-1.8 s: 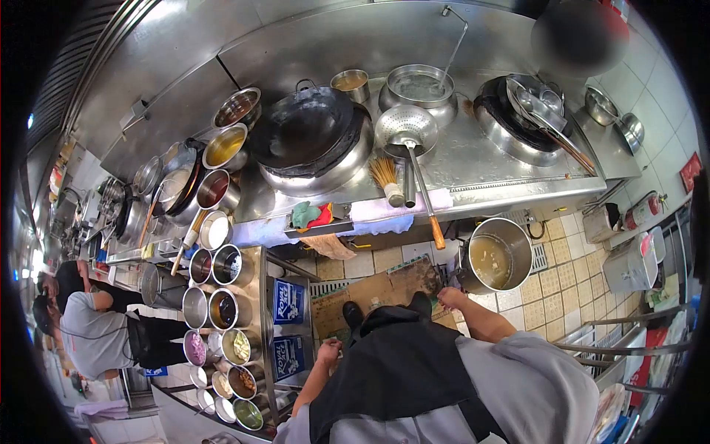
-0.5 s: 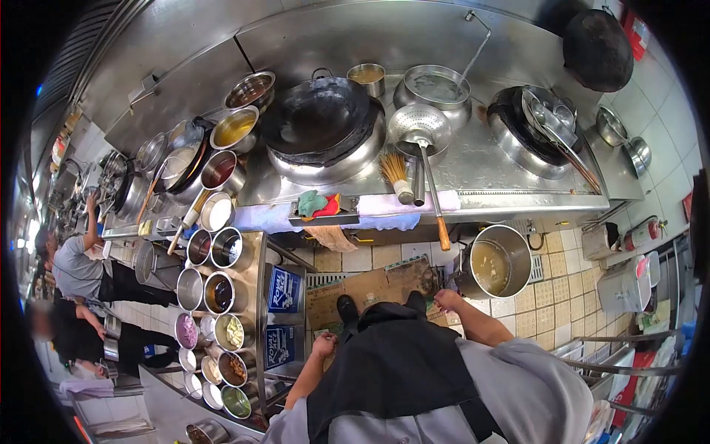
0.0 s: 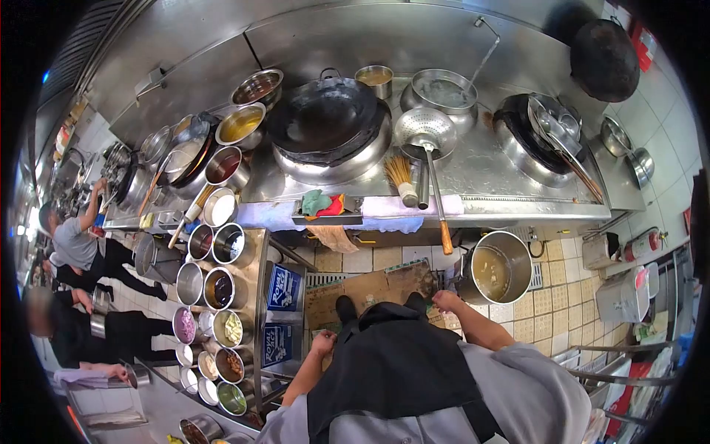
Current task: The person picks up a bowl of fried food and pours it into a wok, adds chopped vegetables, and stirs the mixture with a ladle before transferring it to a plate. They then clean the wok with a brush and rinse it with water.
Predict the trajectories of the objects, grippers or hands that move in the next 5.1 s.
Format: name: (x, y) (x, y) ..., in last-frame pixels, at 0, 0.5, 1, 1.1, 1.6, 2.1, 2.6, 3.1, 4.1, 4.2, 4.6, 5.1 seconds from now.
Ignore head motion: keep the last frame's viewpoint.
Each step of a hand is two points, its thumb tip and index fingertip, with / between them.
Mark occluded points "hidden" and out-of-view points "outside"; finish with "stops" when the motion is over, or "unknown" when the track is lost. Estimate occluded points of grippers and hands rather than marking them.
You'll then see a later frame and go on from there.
bamboo wok brush: (402, 180) (401, 177) (414, 165) (402, 148) (263, 172) (260, 192) (265, 189) (382, 175) (489, 158) (498, 159) (471, 168) (404, 179)
green cloth: (315, 202) (315, 202) (326, 201) (321, 197) (289, 237) (297, 302) (326, 223) (337, 224) (321, 206) stops
steel ladle with wooden handle: (436, 191) (436, 191) (436, 191) (436, 191) (436, 191) (436, 191) (436, 191) (436, 191) (436, 191) (436, 191) (425, 179) (387, 153)
left hand: (334, 335)/(332, 335) (321, 231)/(312, 224) (318, 206)/(315, 193) (315, 203)/(309, 190) (283, 227)/(297, 231) (293, 286)/(299, 293) (321, 231)/(312, 214) (327, 227)/(326, 210) (385, 222)/(391, 226) (409, 233)/(415, 238) (408, 190)/(430, 208) (371, 157)/(380, 167)
right hand: (429, 297)/(430, 298) (397, 191)/(404, 185) (403, 186)/(413, 171) (391, 170)/(397, 151) (257, 159)/(255, 160) (263, 177)/(259, 175) (271, 182)/(273, 182) (377, 157)/(378, 157) (498, 176)/(503, 163) (505, 176)/(509, 167) (483, 176)/(482, 173) (429, 182)/(429, 184)

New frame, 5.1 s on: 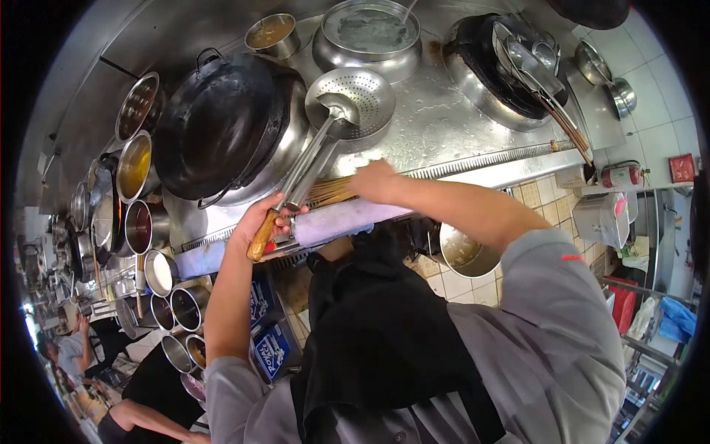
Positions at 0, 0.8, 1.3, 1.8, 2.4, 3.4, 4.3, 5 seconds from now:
bamboo wok brush: (336, 190) (383, 180) (502, 126) (332, 170) stops
steel ladle with wooden handle: (303, 166) (346, 169) (374, 159) stops
left hand: (280, 193)/(298, 195) (356, 207)/(352, 202) (398, 205)/(396, 211) (343, 248)/(342, 253) (347, 329)/(343, 323) (460, 360)/(464, 356) (429, 371)/(426, 368) (364, 363)/(365, 362)
right hand: (369, 188)/(371, 186) (421, 182)/(408, 176) (527, 153)/(522, 136) (355, 207)/(347, 189) (312, 306)/(292, 303) (397, 375)/(395, 375) (389, 338)/(382, 333) (364, 319)/(354, 316)

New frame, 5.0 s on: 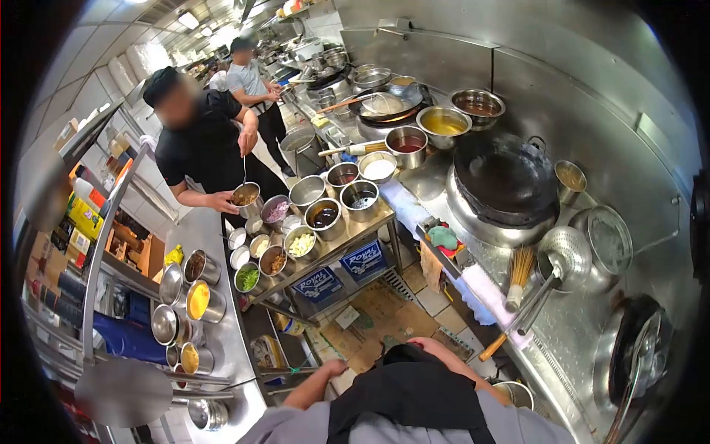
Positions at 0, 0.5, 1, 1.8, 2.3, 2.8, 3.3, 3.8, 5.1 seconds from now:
steel ladle with wooden handle: (525, 309) (525, 309) (525, 309) (532, 306) (601, 277) (600, 254) (579, 302) (571, 333) (581, 274)
left hand: (350, 368)/(348, 369) (425, 327)/(422, 324) (421, 302)/(419, 300) (477, 206)/(477, 200) stops
right hand: (411, 350)/(408, 342) (474, 296)/(470, 288) (470, 296)/(469, 289) (499, 336)/(504, 344) (570, 281)/(572, 288) (601, 257)/(597, 254) (573, 310)/(570, 305) (553, 338)/(557, 330) (577, 279)/(575, 274)

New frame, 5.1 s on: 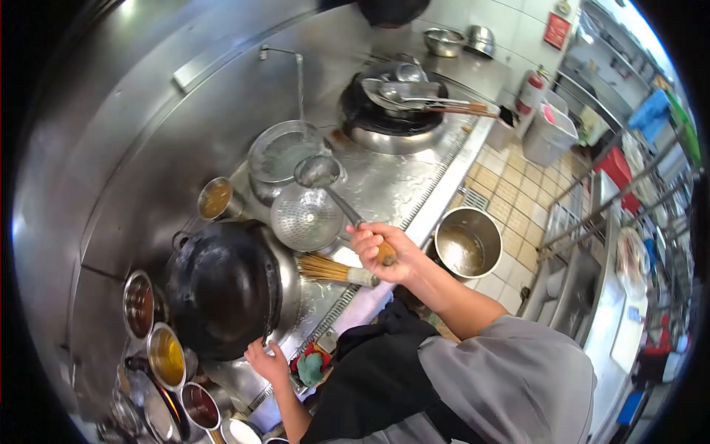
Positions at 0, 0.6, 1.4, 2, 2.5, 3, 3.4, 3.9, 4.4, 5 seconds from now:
steel ladle with wooden handle: (345, 208) (418, 180) (310, 161) (339, 168) (401, 195) (379, 183) (372, 214) (369, 239) (377, 246) (377, 246)
left hand: (270, 344)/(263, 340) (271, 344)/(263, 341) (268, 344)/(262, 341) (266, 345)/(260, 343) (270, 343)/(262, 341) (142, 379)/(121, 361) unknown
right hand: (368, 223)/(362, 227) (430, 201)/(419, 198) (316, 186)/(316, 185) (377, 171)/(353, 179) (426, 202)/(411, 201) (409, 212)/(382, 208) (410, 258)/(410, 250) (420, 259)/(422, 250) (508, 284)/(508, 270) (526, 333)/(530, 324)

